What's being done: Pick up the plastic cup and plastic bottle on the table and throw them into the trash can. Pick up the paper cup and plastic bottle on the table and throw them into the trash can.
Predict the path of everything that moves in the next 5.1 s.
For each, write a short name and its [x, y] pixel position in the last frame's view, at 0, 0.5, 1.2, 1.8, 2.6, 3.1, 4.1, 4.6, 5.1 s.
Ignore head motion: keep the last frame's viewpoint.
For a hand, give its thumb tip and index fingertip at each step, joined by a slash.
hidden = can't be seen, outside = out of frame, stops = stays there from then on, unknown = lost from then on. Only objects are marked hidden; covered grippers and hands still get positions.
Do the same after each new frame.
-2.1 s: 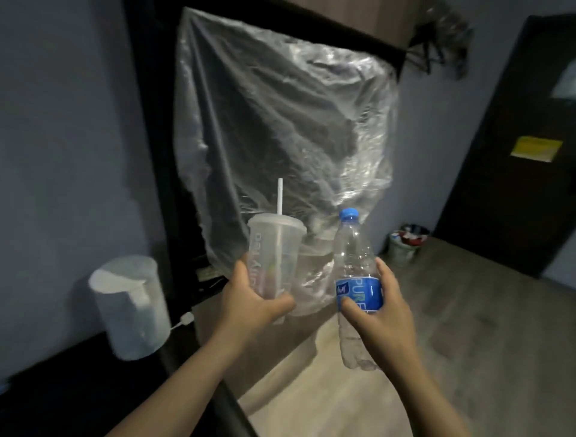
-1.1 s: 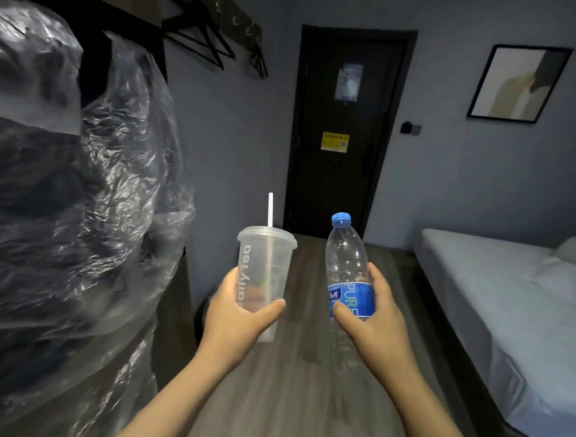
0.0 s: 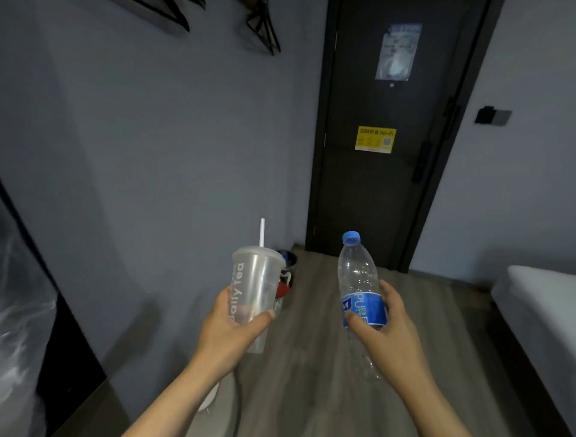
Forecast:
translucent plastic cup with straw: [254, 296] [262, 231] [274, 210] [266, 230] [270, 265] [273, 275] [268, 235] hidden hidden
clear plastic bottle with blue label: [363, 305] [332, 241] [320, 210] [300, 221] [295, 246] [290, 258] [282, 221] hidden hidden
left hand: [269, 312]/[244, 286] [268, 244]/[254, 233] [279, 215]/[270, 213] [268, 232]/[260, 232] [273, 264]/[265, 264] [275, 275]/[266, 270] [269, 228]/[263, 230] [268, 140]/[263, 133] [271, 98]/[265, 86]
right hand: [350, 316]/[377, 278] [324, 245]/[339, 229] [315, 210]/[324, 203] [296, 220]/[305, 219] [291, 245]/[298, 246] [288, 253]/[294, 253] [286, 223]/[287, 221] [280, 144]/[279, 137] [278, 98]/[273, 88]

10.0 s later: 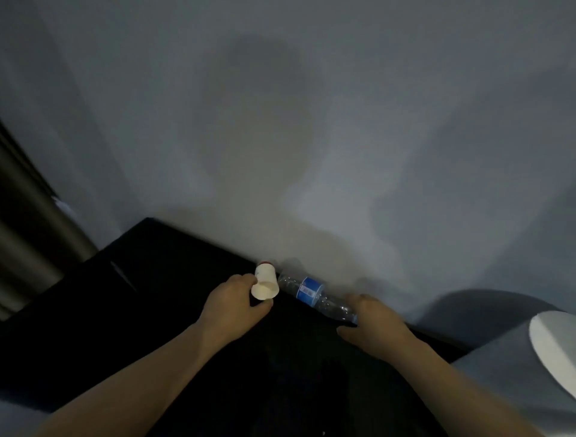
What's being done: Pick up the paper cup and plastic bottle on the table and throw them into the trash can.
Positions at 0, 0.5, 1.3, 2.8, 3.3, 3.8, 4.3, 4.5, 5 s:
white paper cup with red stripe: [265, 281] [267, 278] [384, 352] hidden hidden hidden hidden hidden hidden
clear plastic bottle with blue label: [314, 295] [311, 291] outside hidden hidden hidden hidden hidden hidden
left hand: [272, 301]/[259, 283] [276, 276]/[256, 267] [393, 380]/[386, 332] unknown
right hand: [336, 328]/[339, 302] [309, 303]/[320, 280] outside unknown

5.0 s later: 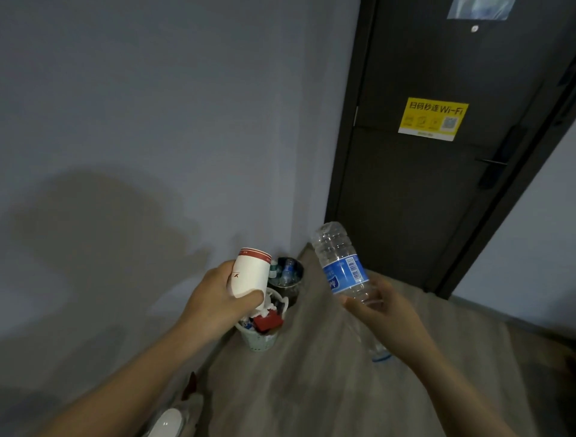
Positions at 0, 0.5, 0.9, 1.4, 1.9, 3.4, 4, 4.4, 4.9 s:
white paper cup with red stripe: [249, 277] [247, 228] [266, 214] [260, 234] [246, 272] [274, 307] [273, 307] [266, 308] [265, 306]
clear plastic bottle with blue label: [350, 286] [314, 230] [320, 210] [310, 224] [289, 240] [296, 274] [296, 280] stops
left hand: [260, 295]/[254, 273] [255, 232]/[246, 222] [275, 215]/[265, 209] [268, 231]/[255, 229] [253, 266]/[238, 269] [277, 300]/[267, 299] [280, 305]/[266, 299] [268, 306]/[258, 305] [268, 303]/[256, 303]
right hand: [342, 298]/[353, 281] [308, 231]/[319, 226] [316, 212]/[321, 209] [306, 224]/[313, 224] [286, 240]/[290, 239] [294, 274]/[298, 274] [293, 279]/[297, 281] [293, 282]/[297, 283] [292, 283]/[296, 285]

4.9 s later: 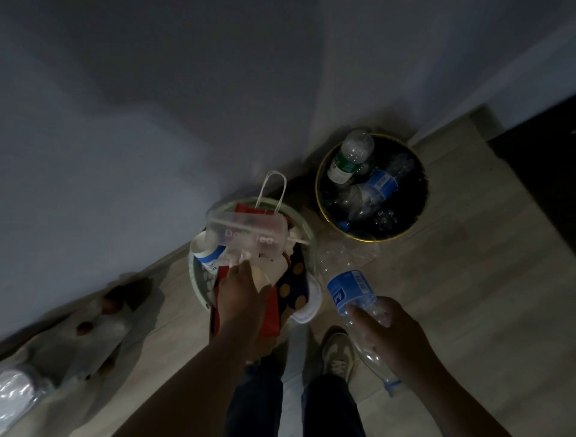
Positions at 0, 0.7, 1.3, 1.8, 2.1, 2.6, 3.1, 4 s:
white paper cup with red stripe: [267, 270] [280, 285] stops
clear plastic bottle with blue label: [356, 305] [435, 275] [513, 261] [477, 227] [393, 198] [351, 193] [363, 188] [371, 171]
left hand: [269, 282]/[245, 258] [318, 253]/[306, 230] [383, 221]/[371, 199] [365, 224]/[356, 207] [312, 228]/[309, 211] [270, 236]/[267, 220] [276, 232]/[271, 213] [277, 225]/[274, 210]
right hand: [350, 304]/[363, 302] [435, 266]/[435, 289] [513, 266]/[488, 281] [482, 229]/[481, 243] [388, 209]/[414, 212] [353, 208]/[367, 182] [373, 196]/[384, 183] [349, 203]/[365, 173]

